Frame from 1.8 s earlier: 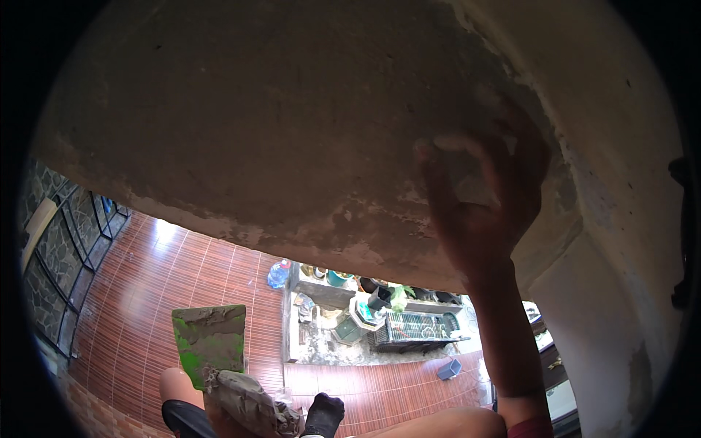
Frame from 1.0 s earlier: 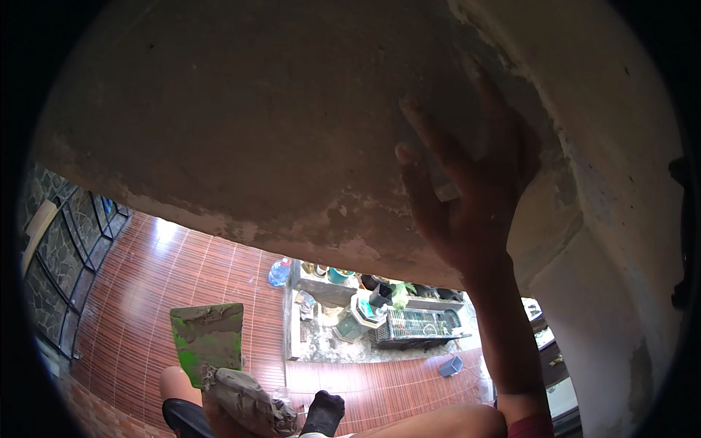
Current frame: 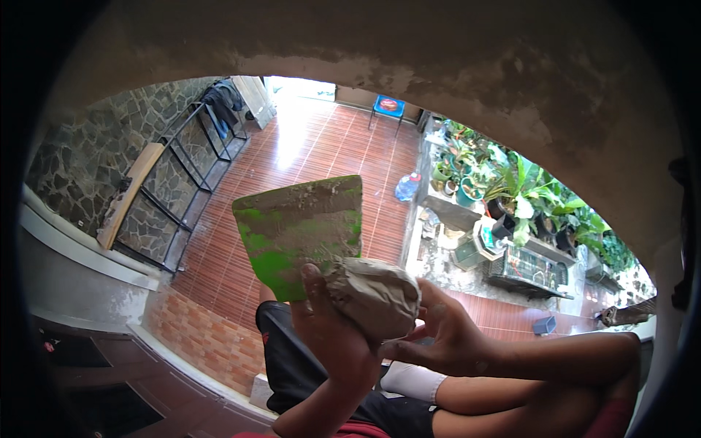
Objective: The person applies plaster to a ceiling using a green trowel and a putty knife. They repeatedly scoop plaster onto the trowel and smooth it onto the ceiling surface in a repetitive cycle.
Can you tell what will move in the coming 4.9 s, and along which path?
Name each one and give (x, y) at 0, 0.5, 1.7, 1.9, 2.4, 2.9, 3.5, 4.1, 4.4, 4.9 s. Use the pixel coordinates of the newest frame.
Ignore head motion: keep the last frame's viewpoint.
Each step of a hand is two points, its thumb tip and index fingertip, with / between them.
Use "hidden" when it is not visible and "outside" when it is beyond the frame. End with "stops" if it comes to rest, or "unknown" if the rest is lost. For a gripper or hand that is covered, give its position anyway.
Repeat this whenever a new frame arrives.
green plastic putty scraper: (301, 232) (278, 234) (608, 63) outside hidden (513, 98) outside hidden outside hidden
crumpled bag of plaster: (372, 298) (440, 279) (427, 326) (431, 332) (438, 327) (439, 356) (452, 345) (456, 352) (446, 364) (453, 371)
left hand: (330, 298)/(306, 269) (274, 285)/(279, 251) (571, 121)/(637, 104) (412, 4)/outside unknown
right hand: (383, 353)/(385, 284) (437, 310)/(429, 254) (431, 348)/(411, 298) (437, 355)/(413, 307) (443, 357)/(418, 306) (451, 385)/(422, 337) (462, 374)/(431, 325) (469, 384)/(432, 334) (460, 396)/(424, 342) (468, 403)/(427, 351)

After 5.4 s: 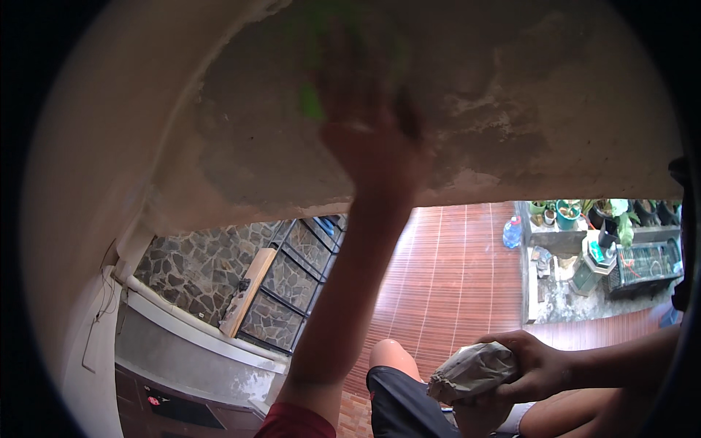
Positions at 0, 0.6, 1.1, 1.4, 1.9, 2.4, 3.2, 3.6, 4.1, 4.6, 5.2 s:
green plastic putty scraper: (345, 60) (214, 106) (438, 27) (414, 124) (326, 33) (539, 32) (556, 14) outside (581, 74) outside (542, 29)
crumpled bag of plaster: (474, 378) (484, 383) (482, 392) (484, 404) (496, 389) (483, 414) (507, 400) (511, 421) (503, 406) (487, 413) (491, 420)
left hand: (393, 95)/(389, 44) (229, 103)/(209, 94) (470, 89)/(494, 38) (405, 165)/(405, 118) (363, 47)/(325, 18) (560, 104)/(591, 74) (544, 76)/(605, 72) (553, 31)/(621, 47) (559, 125)/(626, 127) unknown
right hand: (482, 402)/(456, 363) (493, 405)/(465, 372) (491, 417)/(464, 381) (497, 422)/(469, 395) (505, 418)/(472, 380) outside/(457, 413) (511, 431)/(486, 398) outside/(496, 430) (503, 434)/(481, 403) outside/(464, 414) outside/(470, 426)

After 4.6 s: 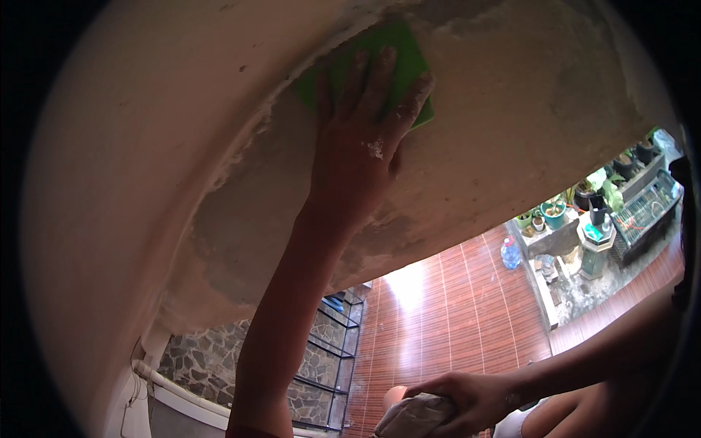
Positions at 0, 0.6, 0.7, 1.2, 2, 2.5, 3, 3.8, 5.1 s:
green plastic putty scraper: (367, 79) (354, 155) (329, 122) (413, 226) (332, 129) (309, 226) (299, 154) (208, 275) (201, 269)
left hand: (381, 131)/(428, 80) (352, 200)/(403, 165) (343, 168)/(386, 123) (418, 269)/(449, 247) (367, 189)/(396, 148) (326, 256)/(351, 235) (319, 190)/(345, 148) (218, 272)/(199, 259) (209, 265)/(192, 259)
right hand: outside/(396, 419) outside/(397, 426) outside/(401, 422) outside/(389, 421) (421, 436)/(397, 414) outside/(394, 425) (428, 437)/(399, 414) (423, 437)/(395, 414) (435, 432)/(409, 409)

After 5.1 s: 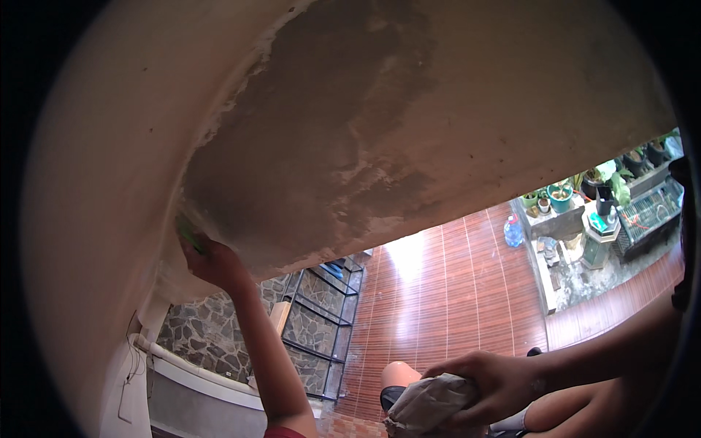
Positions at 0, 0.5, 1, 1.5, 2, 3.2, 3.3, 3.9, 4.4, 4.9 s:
green plastic putty scraper: (189, 234) (204, 190) (310, 112) (552, 164) (209, 257) (439, 145) (308, 234) (202, 201) (308, 113) (501, 112)
crumpled bag of plaster: (432, 405) (425, 410) (413, 420) (414, 422) (424, 415) (415, 425) (419, 424) (423, 422) (409, 433) (420, 427)
left hand: (198, 230)/(181, 224) (211, 182)/(197, 181) (360, 118)/(319, 69) (591, 242)/(604, 184) (220, 253)/(198, 244) (452, 208)/(438, 165) (325, 236)/(290, 216) (212, 187)/(191, 182) (363, 116)/(330, 73) (510, 171)/(527, 113)
right hand: (442, 426)/(413, 397) (440, 430)/(410, 398) outside/(395, 413) outside/(397, 419) (434, 434)/(405, 405) outside/(396, 422) outside/(401, 420) outside/(398, 414) outside/(391, 425) outside/(403, 420)

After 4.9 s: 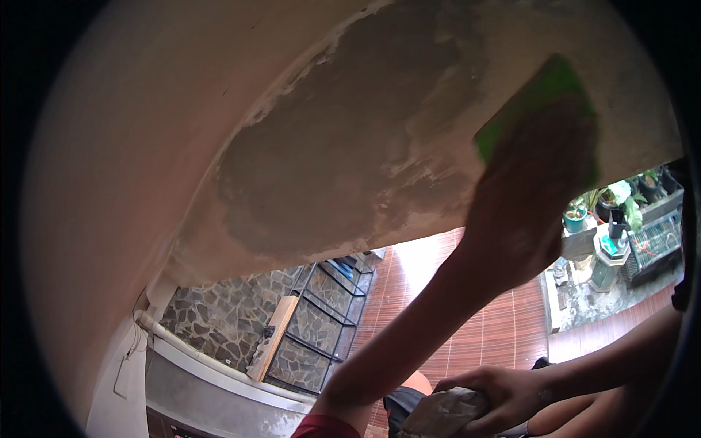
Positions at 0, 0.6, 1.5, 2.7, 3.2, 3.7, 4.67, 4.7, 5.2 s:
green plastic putty scraper: (542, 126) (217, 237) (315, 116) (343, 189) (234, 178) (503, 122) (444, 79) (442, 80) (451, 62)
crumpled bag of plaster: (445, 414) (445, 408) (442, 413) (436, 401) (436, 405) (434, 408) (448, 408) (449, 409) (452, 405)
left hand: (545, 176)/(563, 129) (223, 235)/(215, 223) (352, 115)/(325, 95) (344, 231)/(329, 195) (251, 176)/(235, 168) (512, 192)/(538, 182) (427, 112)/(448, 70) (422, 117)/(444, 73) (456, 101)/(464, 45)
right hand: (451, 436)/(427, 407) (456, 425)/(427, 397) (450, 433)/(422, 405) (445, 431)/(421, 411) (438, 426)/(414, 403) (433, 435)/(406, 409) outside/(426, 416) outside/(427, 419) (451, 432)/(422, 411)

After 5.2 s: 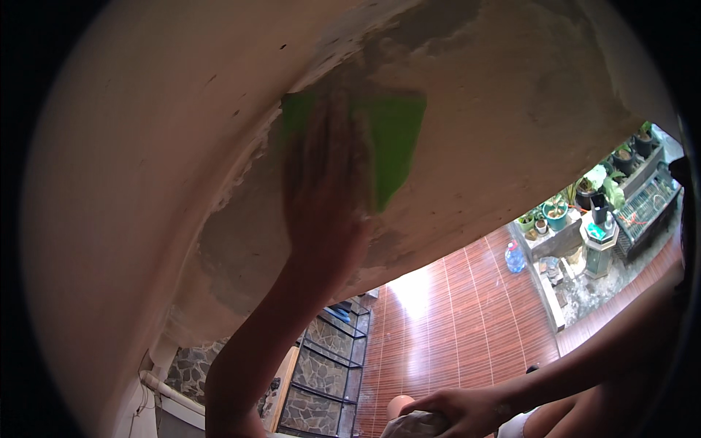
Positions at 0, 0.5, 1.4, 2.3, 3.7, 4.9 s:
green plastic putty scraper: (356, 140) (396, 143) (383, 393) (387, 402) (392, 416) (389, 420)
crumpled bag of plaster: (416, 426) (418, 422) (428, 377) (408, 387) (401, 375) (399, 394)
left hand: (368, 173)/(363, 122) (403, 171)/(405, 123) (373, 409)/(372, 394) (375, 413)/(386, 399) (377, 424)/(392, 402) (371, 426)/(389, 407)
right hand: outside/(391, 434) outside/(395, 430) (434, 405)/(421, 367) (411, 404)/(403, 385) (404, 382)/(394, 369) (408, 393)/(391, 392)

